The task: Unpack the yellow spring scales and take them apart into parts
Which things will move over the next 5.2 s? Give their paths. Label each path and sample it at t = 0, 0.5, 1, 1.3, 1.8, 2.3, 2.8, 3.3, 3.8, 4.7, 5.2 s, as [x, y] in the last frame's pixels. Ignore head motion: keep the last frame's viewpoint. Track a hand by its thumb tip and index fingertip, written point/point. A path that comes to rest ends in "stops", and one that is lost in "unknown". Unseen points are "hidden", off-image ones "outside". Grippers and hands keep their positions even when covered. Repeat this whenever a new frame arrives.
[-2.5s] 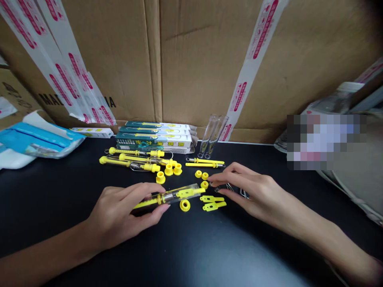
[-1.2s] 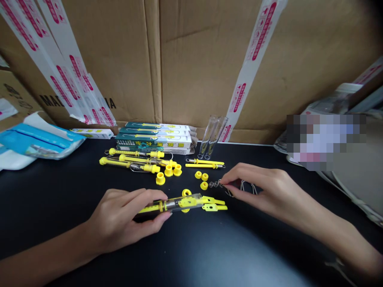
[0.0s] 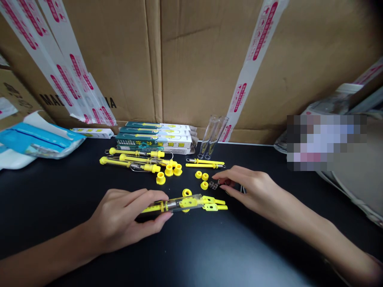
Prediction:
right hand: [225, 184]/[214, 181] [221, 185]/[213, 184] [224, 184]/[218, 185] [223, 183]/[215, 182] [223, 183]/[213, 179] [219, 191]/[213, 186] [224, 188]/[218, 186] [220, 187]/[214, 184] stops

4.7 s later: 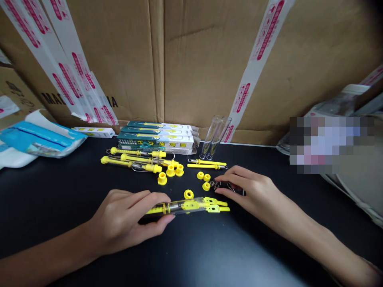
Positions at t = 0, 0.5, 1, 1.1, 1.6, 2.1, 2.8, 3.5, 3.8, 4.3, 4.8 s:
small yellow cap: [206, 187] [206, 187] [206, 187] [206, 187] [206, 187] [205, 186] [196, 179] stops
left hand: [166, 209]/[168, 203] [167, 208]/[168, 203] [168, 209]/[169, 203] [167, 209]/[168, 203] [168, 210]/[169, 204] [167, 210]/[169, 203] [167, 210]/[169, 203] [168, 211]/[169, 203] [168, 210]/[169, 204] [167, 210]/[169, 203] [167, 217]/[171, 207]
right hand: [219, 188]/[214, 182] [221, 187]/[214, 181] [219, 188]/[214, 184] [219, 188]/[214, 184] [216, 191]/[214, 179] [209, 197]/[202, 183] [207, 197]/[200, 178] [212, 187]/[206, 181] [213, 187]/[207, 184] [215, 187]/[210, 182] [196, 222]/[187, 205]

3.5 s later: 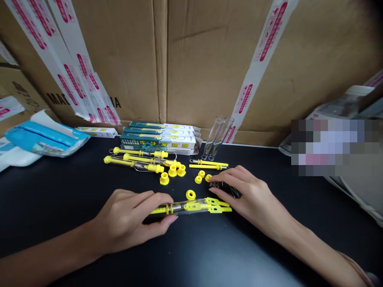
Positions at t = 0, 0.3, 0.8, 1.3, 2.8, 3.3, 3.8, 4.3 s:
yellow spring scale: [168, 209] [168, 208] [169, 208] [171, 212] [160, 172] [167, 188] [179, 199] [178, 206]
clear plastic scale tube: [184, 207] [184, 207] [184, 206] [182, 212] [158, 163] [158, 170] [156, 169] [153, 171]
left hand: [170, 210]/[171, 203] [170, 210]/[171, 204] [170, 210]/[172, 203] [170, 217]/[174, 206] [168, 174]/[172, 171] [179, 197]/[186, 195] [184, 187]/[179, 180] [189, 185]/[167, 182]
right hand: [214, 188]/[209, 182] [215, 188]/[210, 184] [217, 187]/[212, 182] [199, 222]/[190, 205] [171, 229]/[174, 215] [181, 223]/[179, 219] [183, 220]/[179, 219] [179, 224]/[188, 239]

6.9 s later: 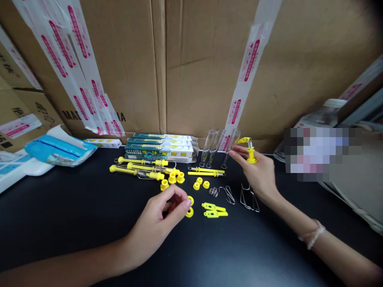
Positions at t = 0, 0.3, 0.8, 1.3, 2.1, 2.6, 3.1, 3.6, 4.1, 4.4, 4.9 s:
yellow spring scale: [251, 156] [244, 159] [243, 161] [259, 167] [180, 201] [178, 191] [164, 190] [165, 192] [167, 196] [165, 196] [163, 203]
clear plastic scale tube: [230, 147] [226, 148] [226, 147] [222, 149] stops
left hand: [191, 200]/[186, 210] [192, 201]/[188, 211] [192, 202]/[187, 211] [193, 202]/[194, 210] [172, 177]/[176, 187] [193, 211]/[188, 196] [183, 196]/[178, 199] [183, 197]/[181, 203] [189, 205]/[182, 209] [189, 209]/[176, 207] [191, 216]/[178, 214]
right hand: [231, 151]/[231, 148] [224, 154]/[225, 150] [224, 159]/[223, 153] [238, 161]/[232, 147] [184, 242]/[181, 191] [189, 227]/[186, 189] [199, 220]/[194, 188] [204, 214]/[193, 200] [199, 224]/[192, 197] [189, 231]/[190, 188] [184, 236]/[188, 201]

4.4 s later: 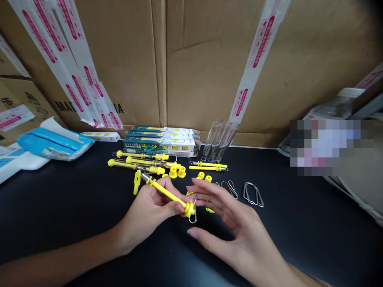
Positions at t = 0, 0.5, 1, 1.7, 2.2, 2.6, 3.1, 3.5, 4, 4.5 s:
yellow spring scale: [165, 191] [163, 199] [162, 202] [163, 191] [170, 193] [178, 200] [180, 204] [175, 203] [175, 210] [180, 208]
left hand: [191, 206]/[177, 203] [193, 212]/[180, 210] [194, 213]/[177, 213] [193, 201]/[175, 205] [194, 204]/[184, 202] [172, 189]/[164, 250] [177, 194]/[176, 217] [195, 216]/[192, 194] [183, 207]/[189, 202] [189, 207]/[189, 202]
right hand: [191, 227]/[192, 183] [186, 233]/[190, 197] [179, 244]/[191, 199] [169, 233]/[189, 210] [181, 228]/[199, 189] [197, 219]/[205, 176] [192, 218]/[196, 183] [194, 218]/[196, 191] [194, 225]/[189, 205] [194, 220]/[185, 201]

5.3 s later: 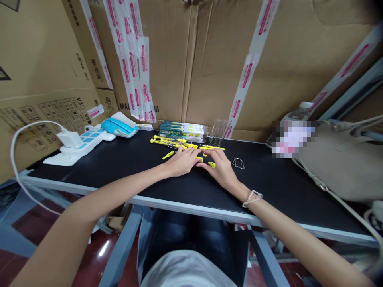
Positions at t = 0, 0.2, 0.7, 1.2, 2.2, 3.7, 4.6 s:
left hand: [199, 164]/[201, 155] [198, 164]/[201, 155] [201, 158]/[201, 151] [199, 159]/[202, 150] [201, 155]/[205, 143] [200, 156]/[204, 149] [200, 152]/[202, 153]
right hand: [199, 162]/[201, 151] [199, 163]/[201, 151] [199, 161]/[201, 149] [200, 163]/[200, 150] [205, 160]/[204, 168] [200, 157]/[193, 172] [196, 157]/[195, 175]

